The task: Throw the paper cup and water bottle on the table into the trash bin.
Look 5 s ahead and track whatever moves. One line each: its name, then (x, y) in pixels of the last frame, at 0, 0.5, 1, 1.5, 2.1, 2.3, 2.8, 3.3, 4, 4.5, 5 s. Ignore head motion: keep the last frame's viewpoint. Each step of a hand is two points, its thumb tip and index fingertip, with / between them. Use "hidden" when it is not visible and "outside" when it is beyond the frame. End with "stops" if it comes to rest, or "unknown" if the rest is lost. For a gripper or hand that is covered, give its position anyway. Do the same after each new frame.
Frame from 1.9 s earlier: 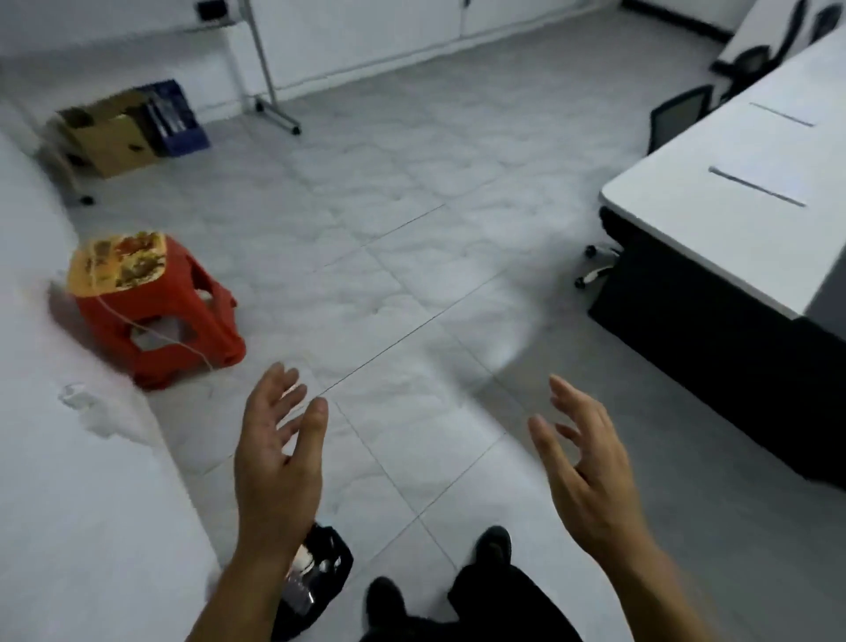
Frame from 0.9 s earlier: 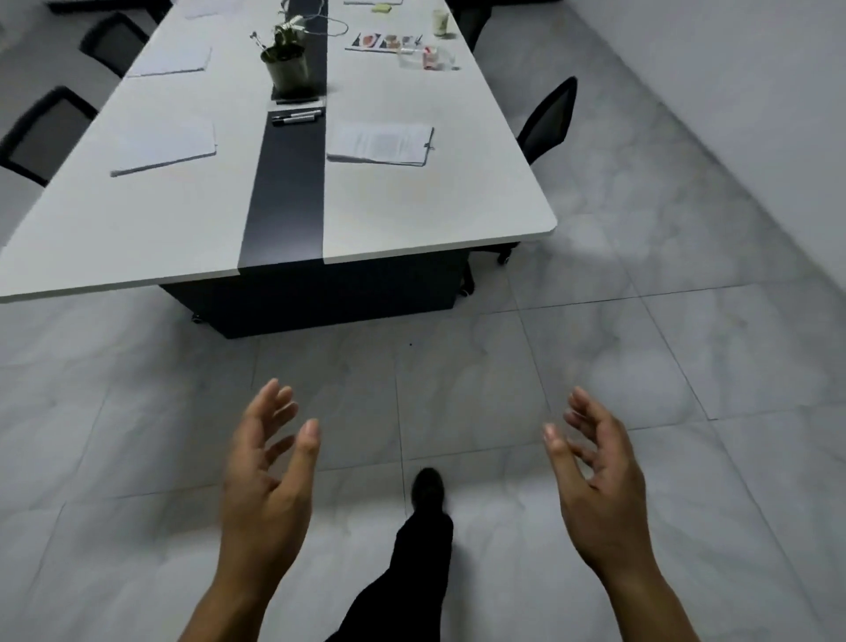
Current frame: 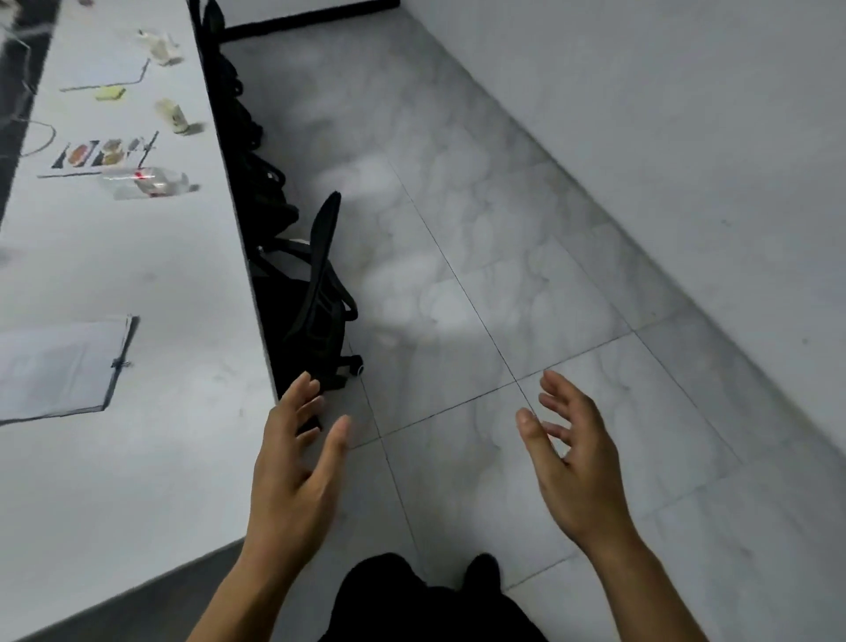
clear water bottle with red label: (145, 183) (145, 183) (145, 183) (145, 183) (145, 183) (145, 183) (124, 144) (188, 54) (437, 88) (532, 249) outside
paper cup: (172, 115) (172, 115) (172, 115) (172, 115) (172, 115) (172, 115) (147, 79) (157, 63) (332, 122) (372, 290) outside
left hand: (342, 426)/(311, 370) (357, 199)/(330, 187) (321, 61)/(299, 53) (209, 53)/(184, 53) (132, 130)/(105, 142) (159, 161)/(130, 177) (135, 123)/(128, 142) (171, 32)/(165, 28) (437, 67)/(455, 54) (546, 240)/(578, 217) outside
right hand: (530, 417)/(545, 372) (472, 168)/(477, 149) (411, 56)/(414, 50) (251, 23)/(242, 18) (154, 82)/(140, 75) (168, 114)/(140, 95) (142, 71)/(123, 66) (162, 53)/(127, 55) (351, 113)/(317, 115) (400, 274)/(351, 298) outside

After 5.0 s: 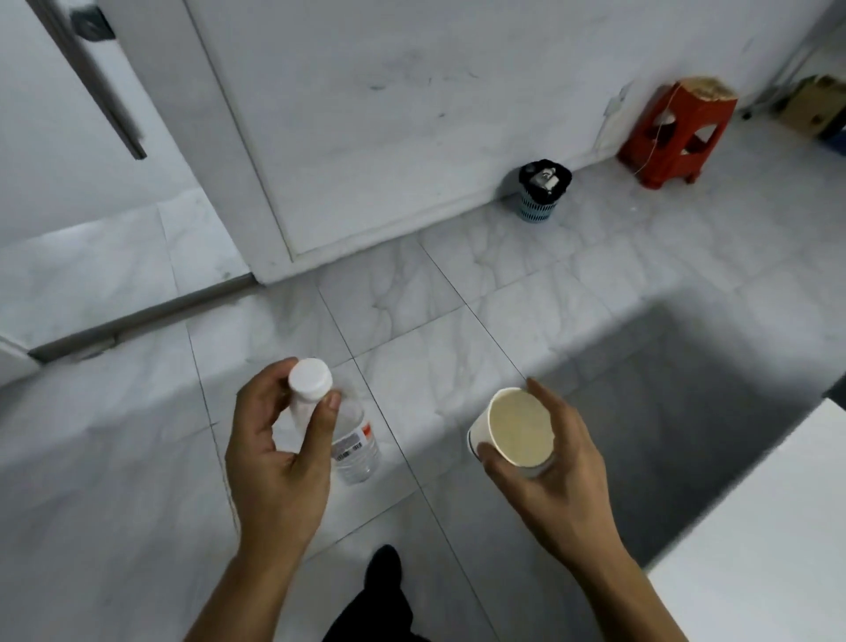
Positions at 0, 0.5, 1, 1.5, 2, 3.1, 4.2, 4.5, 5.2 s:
clear water bottle with red label: (340, 426) (489, 184) (531, 52) outside (590, 39) (545, 153) outside hidden hidden
paper cup: (513, 430) (601, 215) (618, 58) (637, 9) (631, 59) (558, 174) (563, 156) (563, 156) hidden
left hand: (334, 399)/(299, 367) (501, 158)/(493, 134) (535, 33)/(528, 7) outside (594, 31)/(588, 26) (544, 148)/(540, 144) outside outside (646, 37)/(685, 43)
right hand: (484, 456)/(525, 384) (574, 229)/(619, 203) (599, 75)/(626, 58) (622, 24)/(647, 15) (621, 65)/(636, 61) (556, 177)/(564, 178) (669, 3)/(682, 9) outside/(693, 5) (557, 73)/(557, 85)

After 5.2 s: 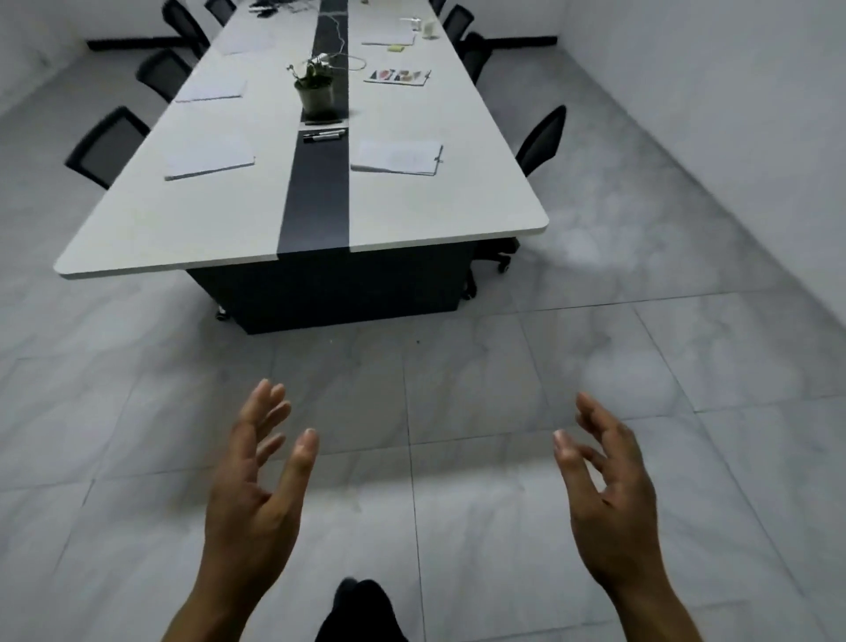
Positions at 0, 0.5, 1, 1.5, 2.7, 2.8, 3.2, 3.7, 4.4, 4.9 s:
clear water bottle with red label: (412, 23) (412, 23) (412, 23) (412, 23) (412, 23) (412, 23) (412, 23) (412, 23) (412, 23) outside
paper cup: (428, 29) (428, 29) (428, 29) (428, 29) (428, 29) (428, 29) (428, 29) (428, 29) (425, 29) outside
left hand: (309, 445)/(274, 377) (534, 197)/(518, 179) (644, 120)/(635, 103) (627, 58)/(610, 49) outside outside outside outside (427, 19)/(416, 25) outside
right hand: (559, 436)/(578, 394) (677, 233)/(700, 218) (750, 144)/(759, 146) (694, 63)/(697, 58) outside outside outside outside (424, 22)/(412, 25) outside

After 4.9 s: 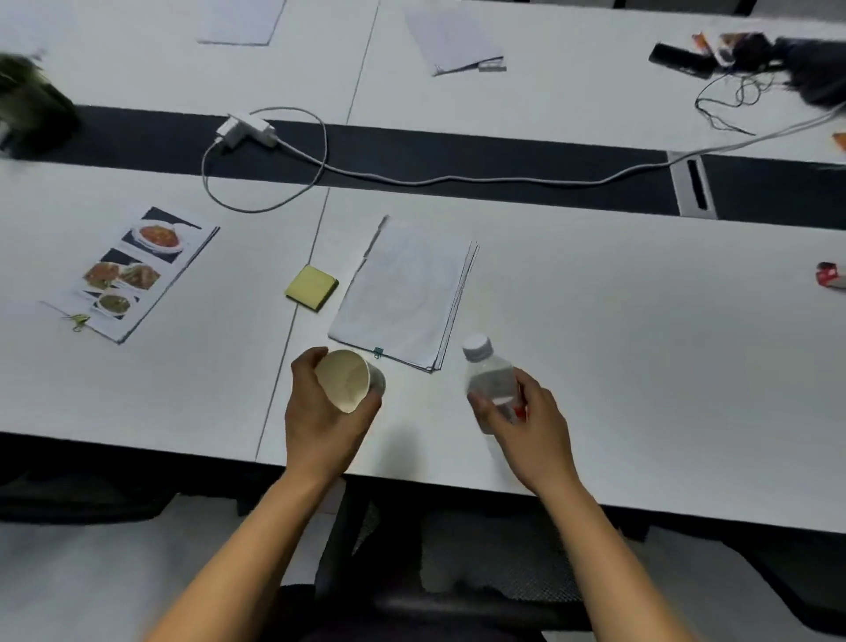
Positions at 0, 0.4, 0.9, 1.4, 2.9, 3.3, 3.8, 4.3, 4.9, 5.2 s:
clear water bottle with red label: (492, 384) (420, 566) outside outside outside outside outside outside outside outside
paper cup: (348, 380) outside outside hidden outside outside outside outside outside outside
left hand: (383, 380)/(330, 347) outside/(147, 639) outside unknown
right hand: (473, 396)/(488, 377) (402, 565)/(411, 504) outside outside outside outside outside outside outside outside

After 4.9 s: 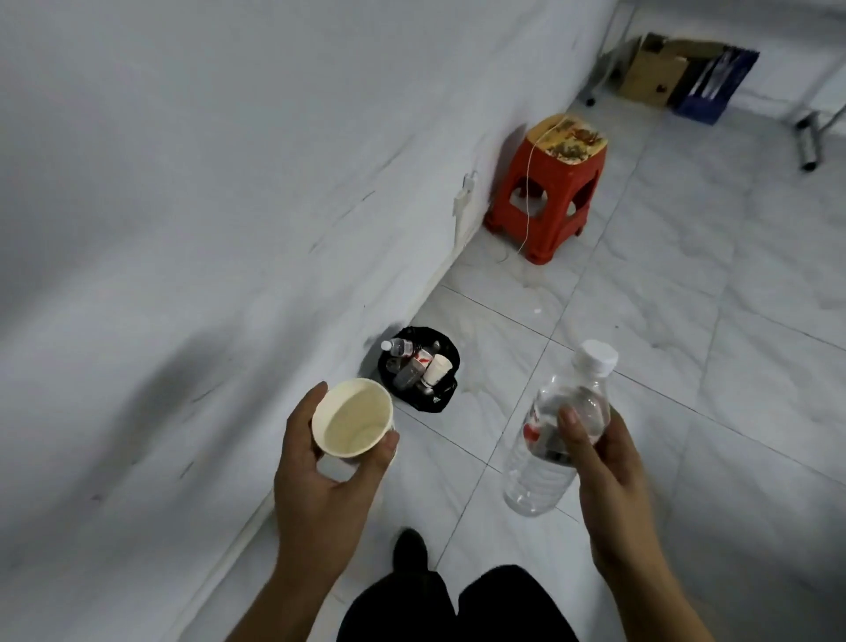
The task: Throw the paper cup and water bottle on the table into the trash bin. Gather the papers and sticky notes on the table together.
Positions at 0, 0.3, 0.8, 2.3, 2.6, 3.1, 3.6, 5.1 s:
clear water bottle with red label: (558, 430) (552, 302) (516, 295) (418, 350) (419, 351) (419, 351) (419, 351) hidden
paper cup: (353, 420) (414, 290) (442, 305) (445, 353) (445, 353) (445, 353) (445, 353) hidden
left hand: (404, 444)/(333, 387) (449, 291)/(402, 260) (462, 303)/(438, 289) (399, 377)/(396, 373) (402, 328)/(396, 326) (433, 181)/(420, 153) (548, 230)/(566, 201) unknown
right hand: (572, 413)/(562, 390) (558, 306)/(552, 301) (518, 291)/(519, 299) (419, 348)/(445, 347) (455, 322)/(470, 324) (563, 201)/(585, 196) (663, 372)/(737, 395) unknown

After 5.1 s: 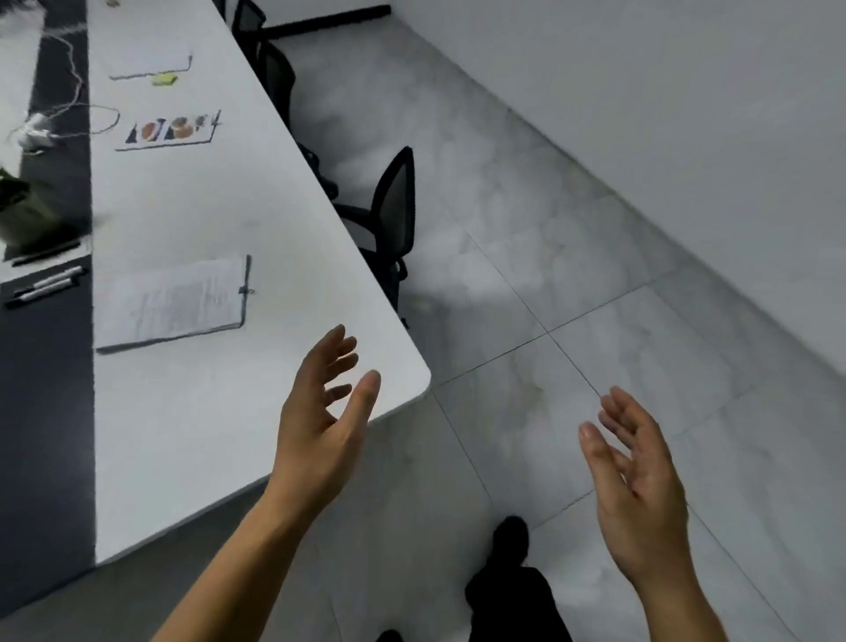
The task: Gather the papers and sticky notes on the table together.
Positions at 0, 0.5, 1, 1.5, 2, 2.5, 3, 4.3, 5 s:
yellow sticky note pad: (164, 78) (164, 78) (164, 78) (164, 78) (164, 78) (164, 78) (164, 78) (222, 3) outside
clipped stack of white papers: (149, 60) (149, 60) (149, 60) (149, 60) (149, 60) (149, 60) (149, 60) (191, 1) outside
left hand: (371, 375)/(342, 326) (472, 136)/(449, 119) (425, 25)/(408, 9) outside outside (187, 11)/(167, 12) (171, 64)/(154, 71) outside/(221, 8) outside
right hand: (590, 432)/(607, 388) (597, 122)/(600, 109) (524, 10)/outside outside outside outside (199, 56)/(184, 59) outside outside

